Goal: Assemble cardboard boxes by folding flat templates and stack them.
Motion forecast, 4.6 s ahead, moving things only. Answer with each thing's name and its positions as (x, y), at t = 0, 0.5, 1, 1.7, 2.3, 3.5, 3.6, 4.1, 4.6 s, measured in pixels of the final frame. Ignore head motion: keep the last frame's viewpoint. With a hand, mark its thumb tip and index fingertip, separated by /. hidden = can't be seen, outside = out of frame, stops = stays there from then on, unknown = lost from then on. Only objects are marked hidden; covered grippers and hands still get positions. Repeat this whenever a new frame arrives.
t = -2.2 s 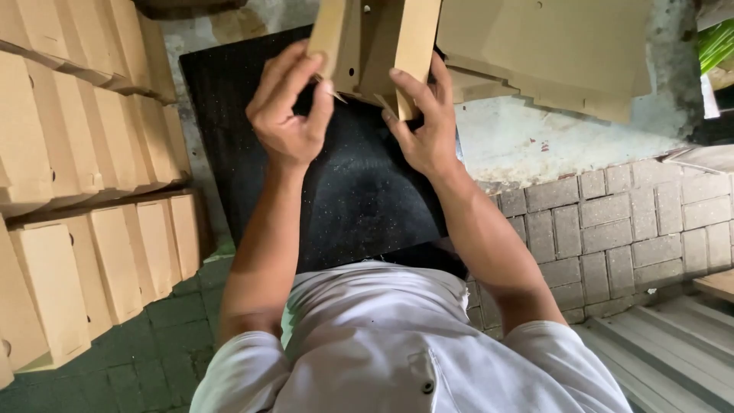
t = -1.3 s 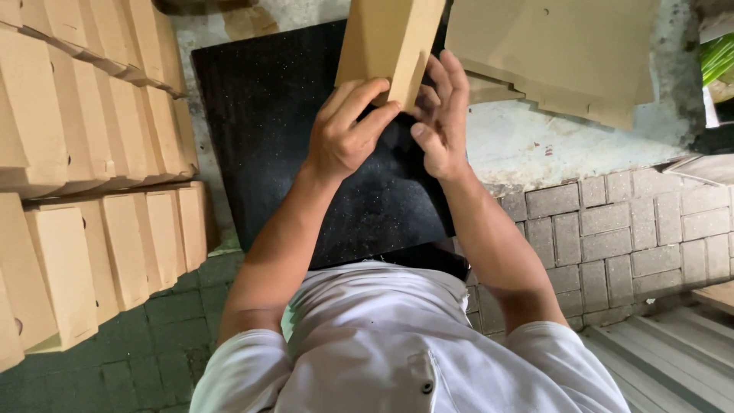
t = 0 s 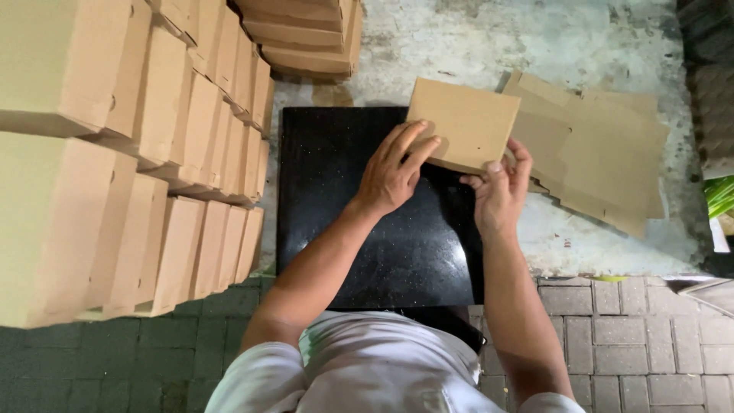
brown cardboard box: (461, 126) outside outside outside hidden hidden hidden hidden hidden
brown cardboard box folded from a template: (587, 149) (587, 149) (587, 149) (587, 149) (587, 149) (431, 168) (423, 172) (416, 144) (413, 127)
left hand: (421, 155)/(436, 132) (429, 171)/(426, 152) (417, 156)/(412, 137) (413, 165)/(406, 150) (418, 175)/(416, 155) (370, 170)/(382, 127) (364, 165)/(380, 127) (357, 139)/(344, 116) (435, 224)/(433, 201)
right hand: (502, 160)/(514, 142) (564, 66)/(562, 47) outside outside (533, 204)/(555, 168) (442, 135)/(447, 121) (469, 135)/(488, 120) (469, 175)/(473, 169) (454, 169)/(463, 168)

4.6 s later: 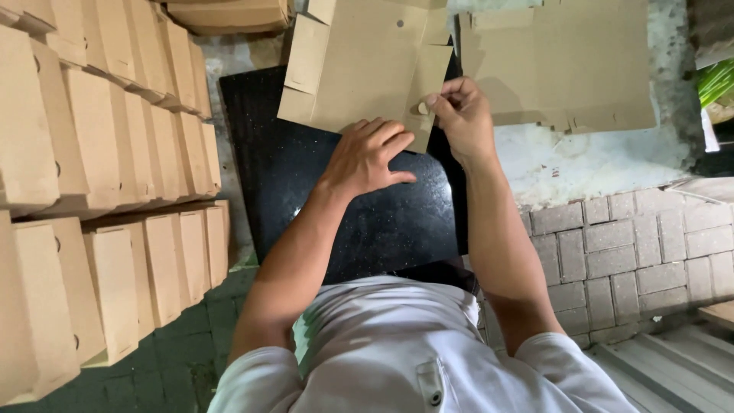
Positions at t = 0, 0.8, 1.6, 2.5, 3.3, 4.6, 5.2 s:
brown cardboard box folded from a template: (369, 60) (357, 66) (352, 74) (402, 84) (398, 87) (385, 88) (386, 90)
left hand: (416, 167)/(409, 143) (393, 128)/(389, 137) (393, 125)/(400, 117) (372, 119)/(357, 107) (339, 104)/(340, 110) (368, 129)/(355, 134) (327, 113)/(319, 95)
right hand: (427, 101)/(437, 98) (402, 127)/(415, 120) (406, 123)/(405, 123) (459, 109)/(472, 117) (379, 141)/(384, 146) (378, 155)/(364, 124) (422, 109)/(446, 67)

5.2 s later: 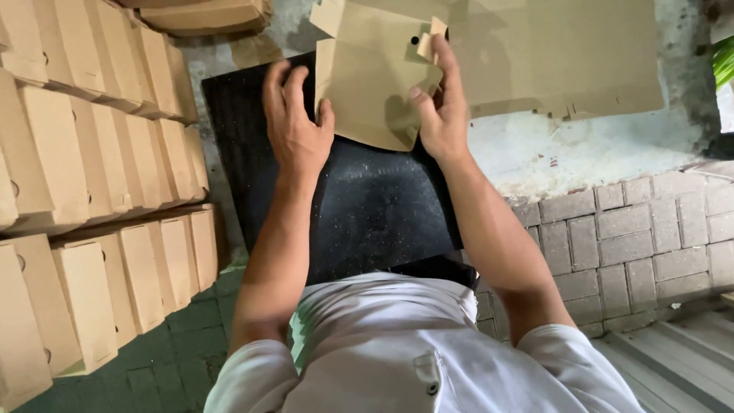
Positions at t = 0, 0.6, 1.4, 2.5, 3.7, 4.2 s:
brown cardboard box folded from a template: (376, 69) (355, 73) (349, 41) (399, 40) (430, 74) (435, 82)
left hand: (317, 97)/(307, 77) (390, 38)/(395, 33) (398, 72)/(403, 58) (331, 49)/(299, 6) (395, 95)/(393, 93) (397, 99)/(403, 99)
right hand: (416, 87)/(441, 41) (413, 77)/(420, 78) (429, 57)/(418, 72) (439, 57)/(441, 63) (430, 86)/(406, 85) (431, 92)/(419, 77)

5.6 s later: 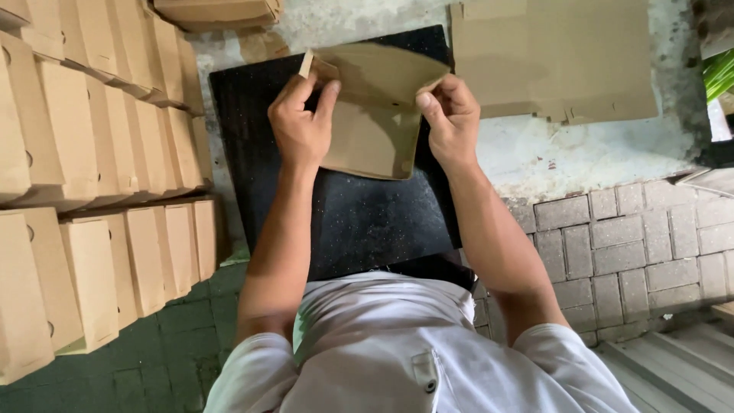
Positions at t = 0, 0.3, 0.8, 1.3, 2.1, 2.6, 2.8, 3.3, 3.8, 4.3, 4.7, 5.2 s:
brown cardboard box folded from a template: (373, 106) (369, 88) (341, 103) (339, 99) (339, 124) (343, 134) (335, 131) (341, 116) (387, 120) (427, 75) (462, 91) (458, 92)
left hand: (332, 82)/(317, 65) (395, 128)/(371, 96) (406, 120)/(400, 118) (399, 118)/(398, 122) (409, 127)/(413, 128) (405, 126)/(413, 127) (393, 127)/(391, 125) (398, 124)/(389, 123) (344, 90)/(291, 81) (369, 107)/(378, 103) (384, 111)/(395, 113) (386, 124)/(380, 123)
right hand: (430, 93)/(427, 83) (410, 107)/(433, 78) (409, 123)/(414, 115) (415, 125)/(414, 122) (415, 130)/(413, 125) (412, 130)/(411, 124) (398, 138)/(404, 129) (394, 140)/(398, 122) (447, 95)/(442, 94) (373, 117)/(387, 88) (387, 123)/(393, 112) (396, 125)/(400, 122)

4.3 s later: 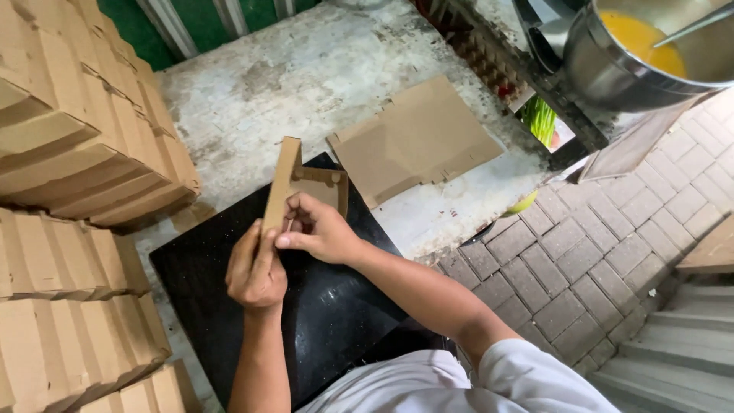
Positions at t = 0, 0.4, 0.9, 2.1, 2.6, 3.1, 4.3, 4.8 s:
brown cardboard box folded from a template: (304, 193) (334, 194) (334, 194) (313, 213) (291, 186) (295, 198) (266, 186) (261, 189)
left hand: (266, 232)/(271, 227) (279, 230)/(287, 229) (291, 238)/(285, 239) (278, 236)/(278, 234) (295, 238)/(285, 224) (278, 232)/(258, 226) (242, 231)/(233, 219) (270, 227)/(256, 218)
right hand: (277, 237)/(282, 212) (289, 237)/(291, 227) (296, 235)/(299, 232) (297, 227)/(299, 226) (296, 221)/(297, 223) (303, 215)/(312, 215) (302, 196)/(306, 168) (286, 220)/(274, 198)

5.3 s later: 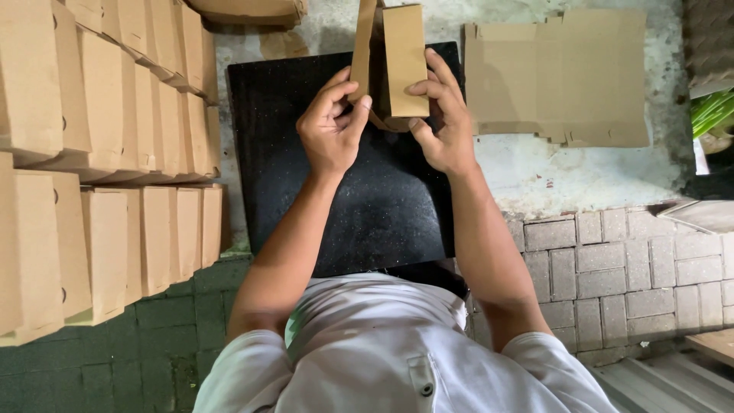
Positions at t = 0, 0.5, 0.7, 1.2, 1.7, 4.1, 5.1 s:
brown cardboard box folded from a template: (392, 63) (396, 62) (396, 58) (386, 46) (391, 46) hidden hidden
flat cardboard box template: (556, 78) (556, 78) (556, 78) (556, 78) (556, 78) (556, 78) (559, 50)
left hand: (367, 102)/(357, 86) (387, 114)/(377, 101) (399, 120)/(389, 102) (392, 108)/(388, 86) (388, 104)/(386, 79) (392, 140)/(389, 129) (409, 174)/(407, 142)
right hand: (412, 116)/(410, 91) (407, 113)/(406, 84) (405, 112)/(406, 75) (405, 105)/(409, 71) (407, 100)/(410, 76) outside (549, 35)/(539, 24)

